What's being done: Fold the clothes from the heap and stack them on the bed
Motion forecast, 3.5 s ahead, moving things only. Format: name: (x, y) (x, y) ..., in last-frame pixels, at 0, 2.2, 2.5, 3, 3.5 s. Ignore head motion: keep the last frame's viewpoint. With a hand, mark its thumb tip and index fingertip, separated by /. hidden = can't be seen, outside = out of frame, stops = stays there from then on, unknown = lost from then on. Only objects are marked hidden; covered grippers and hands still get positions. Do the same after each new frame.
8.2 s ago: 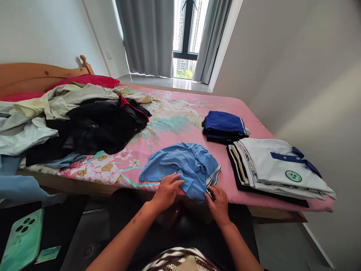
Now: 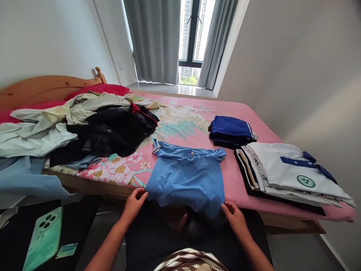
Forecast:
light blue polo shirt: (186, 178) (194, 152) (180, 167) stops
left hand: (148, 191)/(145, 190) (123, 110)/(128, 113) (145, 184)/(147, 188) (184, 206)/(182, 206) (183, 211)/(181, 215)
right hand: (222, 204)/(222, 203) (254, 175)/(238, 168) (183, 201)/(179, 205) (207, 181)/(205, 182) (217, 163)/(213, 155)

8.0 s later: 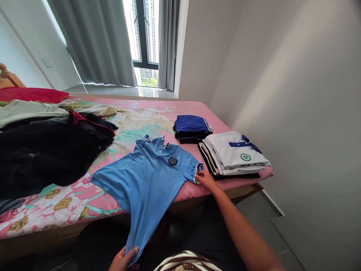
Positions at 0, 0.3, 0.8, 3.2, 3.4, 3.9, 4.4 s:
light blue polo shirt: (150, 179) (149, 179) (149, 178) (154, 200) (151, 165) (158, 173) (160, 175)
left hand: (140, 244)/(137, 247) (144, 246)/(139, 247) (147, 247)/(142, 249) (35, 147)/(59, 145) (85, 133)/(89, 132) (100, 221)/(98, 225) (107, 214)/(108, 220)
right hand: (196, 172)/(197, 174) (195, 180)/(197, 183) (203, 185)/(203, 186) (225, 89)/(214, 94) (198, 105)/(198, 104) (205, 195)/(207, 195) (200, 198)/(203, 196)

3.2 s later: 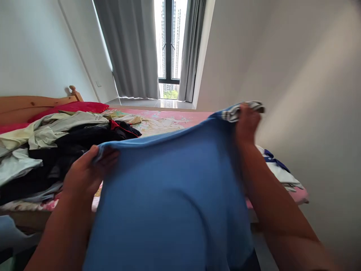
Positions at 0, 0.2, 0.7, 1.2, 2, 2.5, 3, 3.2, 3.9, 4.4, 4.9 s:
light blue polo shirt: (169, 199) (168, 168) (173, 177) (175, 179) (171, 178) (172, 178) (166, 183) (164, 184) (168, 181) stops
left hand: (96, 144)/(107, 144) (123, 136)/(124, 136) (123, 211)/(121, 215) (129, 206)/(129, 213) (129, 209)/(125, 209) (124, 204)/(120, 203) unknown
right hand: (241, 103)/(231, 107) (214, 116)/(215, 116) (219, 207)/(221, 208) (214, 210)/(217, 209) (211, 206)/(214, 211) (207, 203)/(205, 204) (212, 193)/(212, 197) (214, 183)/(214, 184) (219, 173)/(220, 173) (215, 186)/(222, 183) (216, 201)/(214, 205)

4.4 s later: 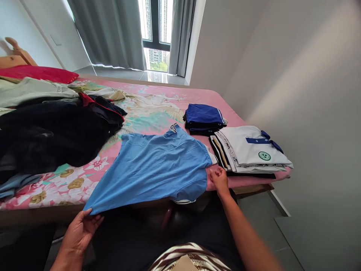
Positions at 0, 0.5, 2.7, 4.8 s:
light blue polo shirt: (159, 169) (159, 170) (160, 147) (160, 169)
right hand: (210, 169)/(216, 165) (212, 185)/(209, 187) (203, 156)/(203, 157) (126, 130)/(127, 130)

